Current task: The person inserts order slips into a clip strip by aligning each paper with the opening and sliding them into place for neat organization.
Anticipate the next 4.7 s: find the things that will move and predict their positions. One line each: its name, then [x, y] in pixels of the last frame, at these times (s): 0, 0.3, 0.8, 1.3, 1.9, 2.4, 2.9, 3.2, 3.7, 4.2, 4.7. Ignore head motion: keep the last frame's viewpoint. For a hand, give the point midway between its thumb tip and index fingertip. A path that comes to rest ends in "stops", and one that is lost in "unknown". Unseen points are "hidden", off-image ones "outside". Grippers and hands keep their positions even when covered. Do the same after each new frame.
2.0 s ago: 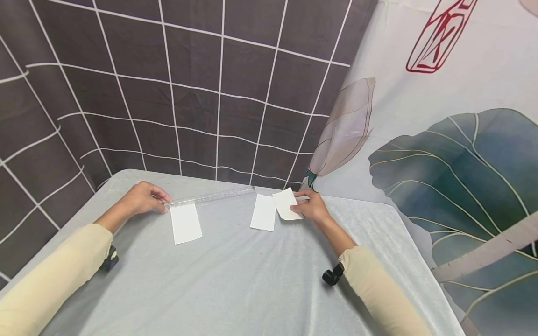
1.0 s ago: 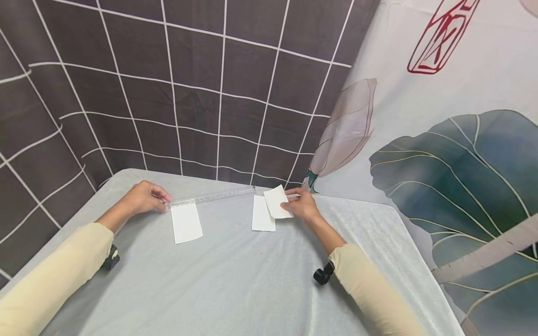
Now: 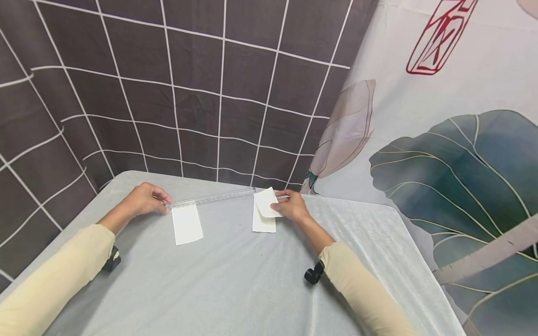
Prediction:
white paper slip with curled corner: [267, 203] [267, 202] [266, 203] [265, 203] [263, 203] [263, 203] [262, 201] [260, 200] [259, 202] [255, 202] [251, 203]
right hand: [278, 201] [277, 202] [276, 202] [275, 202] [274, 202] [274, 202] [272, 200] [270, 200] [268, 200] [264, 201] [260, 201]

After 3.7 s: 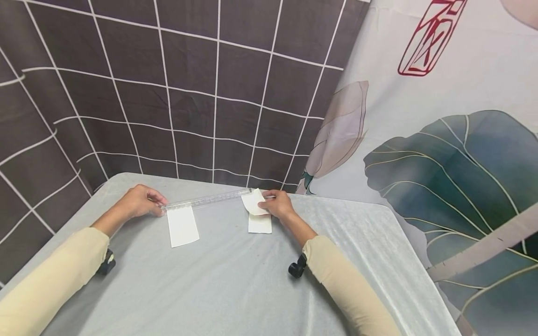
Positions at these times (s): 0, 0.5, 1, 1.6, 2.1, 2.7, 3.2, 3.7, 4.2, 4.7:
white paper slip with curled corner: [255, 203] [251, 203] [247, 204] [244, 206] [242, 207] [238, 206] [234, 207] [231, 208] [230, 209] [226, 209]
right hand: [264, 201] [260, 201] [256, 201] [252, 202] [250, 203] [246, 203] [242, 204] [239, 205] [236, 205] [232, 206]

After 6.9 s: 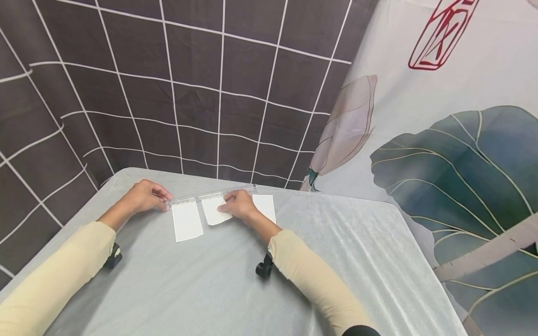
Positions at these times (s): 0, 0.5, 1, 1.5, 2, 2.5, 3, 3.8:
right hand: [223, 205] [222, 205] [223, 206] [228, 207] [235, 207] [244, 204] [255, 204] [268, 207]

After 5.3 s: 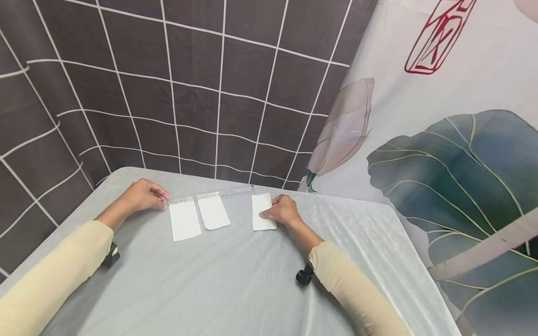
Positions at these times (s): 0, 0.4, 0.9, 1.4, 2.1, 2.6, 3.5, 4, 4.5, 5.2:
white paper slip: [263, 212] [263, 211] [261, 211] [263, 208] [265, 205] [263, 203] [261, 201] [259, 200] [256, 201] [248, 202]
right hand: [269, 212] [269, 212] [270, 209] [272, 205] [274, 201] [271, 200] [269, 195] [266, 194] [263, 194] [256, 197]

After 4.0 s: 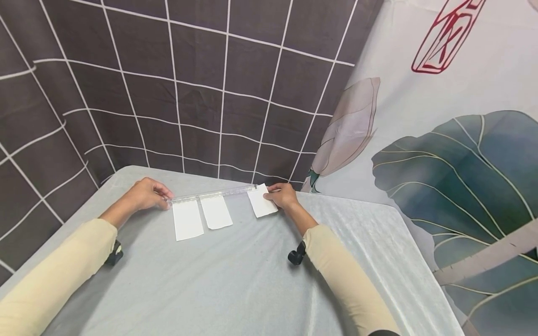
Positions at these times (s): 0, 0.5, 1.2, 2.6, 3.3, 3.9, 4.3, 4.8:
clear plastic clip strip: [213, 193] [212, 194] [213, 194] [213, 193] [213, 193] [213, 193] [219, 193] [244, 193]
white paper slip with curled corner: [216, 211] [216, 211] [216, 211] [216, 211] [216, 211] [216, 211] [220, 211] [245, 210]
white paper slip: [262, 201] [259, 201] [251, 202] [244, 204] [244, 207] [244, 207] [248, 208] [271, 211]
white paper slip: [187, 219] [187, 219] [187, 219] [187, 219] [187, 219] [187, 219] [192, 217] [217, 212]
left hand: [169, 204] [169, 205] [169, 204] [170, 204] [171, 203] [172, 203] [179, 199] [207, 194]
right hand: [269, 195] [266, 195] [259, 197] [252, 197] [259, 186] [256, 188] [262, 189] [288, 194]

